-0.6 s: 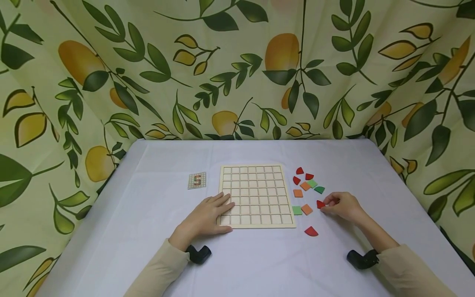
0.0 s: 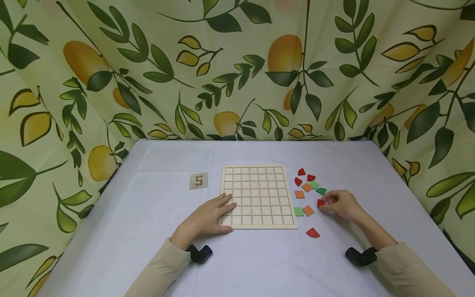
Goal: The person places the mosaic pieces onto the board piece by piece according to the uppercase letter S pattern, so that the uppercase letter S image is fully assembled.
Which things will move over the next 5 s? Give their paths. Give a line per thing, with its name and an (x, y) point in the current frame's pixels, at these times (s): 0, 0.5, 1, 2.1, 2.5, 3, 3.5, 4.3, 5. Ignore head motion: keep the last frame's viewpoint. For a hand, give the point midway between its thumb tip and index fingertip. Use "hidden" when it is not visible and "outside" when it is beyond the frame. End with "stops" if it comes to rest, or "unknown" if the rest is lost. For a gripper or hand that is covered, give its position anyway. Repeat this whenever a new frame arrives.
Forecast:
red quarter-circle mosaic piece: (321, 202) (311, 197) (301, 192) (283, 180) (277, 179) (269, 176) (264, 175) stops
right hand: (325, 207) (315, 200) (305, 195) (286, 183) (279, 181) (271, 178) (267, 178) stops

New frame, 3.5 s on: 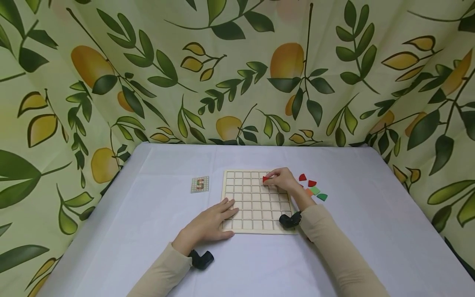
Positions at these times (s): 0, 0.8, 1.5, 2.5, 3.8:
right hand: (268, 182) (266, 183) (265, 183) (276, 184) (302, 198)

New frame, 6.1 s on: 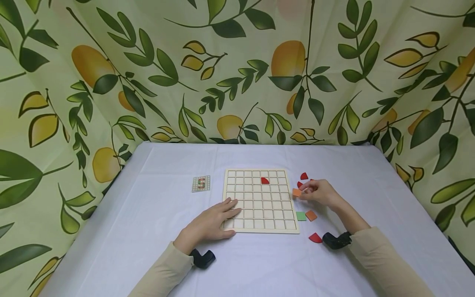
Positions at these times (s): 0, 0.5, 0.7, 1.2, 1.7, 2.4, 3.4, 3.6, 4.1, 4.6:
orange square mosaic piece: (297, 193) (289, 190) (285, 189) (278, 185) (270, 185) (261, 180) (256, 180) stops
right hand: (303, 196) (295, 192) (292, 191) (284, 187) (275, 186) (266, 181) (261, 182) (261, 182) (261, 182) (266, 179)

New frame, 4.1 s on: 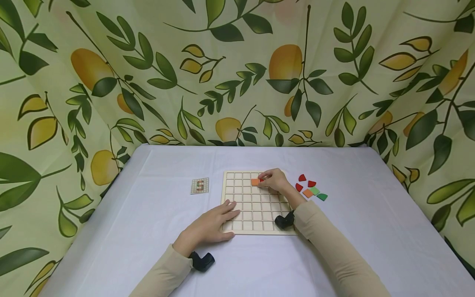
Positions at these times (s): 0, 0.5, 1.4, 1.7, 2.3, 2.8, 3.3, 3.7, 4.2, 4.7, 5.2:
right hand: (260, 183) (265, 181) (273, 181) (278, 179) (289, 177) (299, 177) (305, 176) (307, 176) stops

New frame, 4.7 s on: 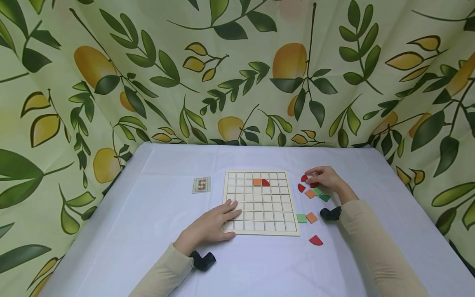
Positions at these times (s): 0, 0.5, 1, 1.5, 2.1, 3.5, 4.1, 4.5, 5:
red quarter-circle mosaic piece: (304, 178) (304, 179) (304, 178) (299, 176) (293, 176) (278, 179) (272, 177) (267, 177) (261, 179)
right hand: (309, 178) (310, 179) (310, 178) (305, 177) (298, 177) (283, 180) (277, 179) (273, 179) (266, 180)

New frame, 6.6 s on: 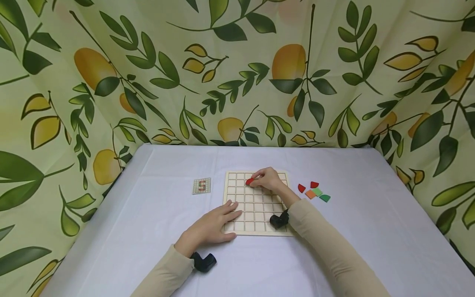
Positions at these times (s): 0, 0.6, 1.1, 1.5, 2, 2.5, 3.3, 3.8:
right hand: (253, 183) (252, 184) (255, 181) (258, 181) (267, 182) (276, 186) (290, 199) (296, 206)

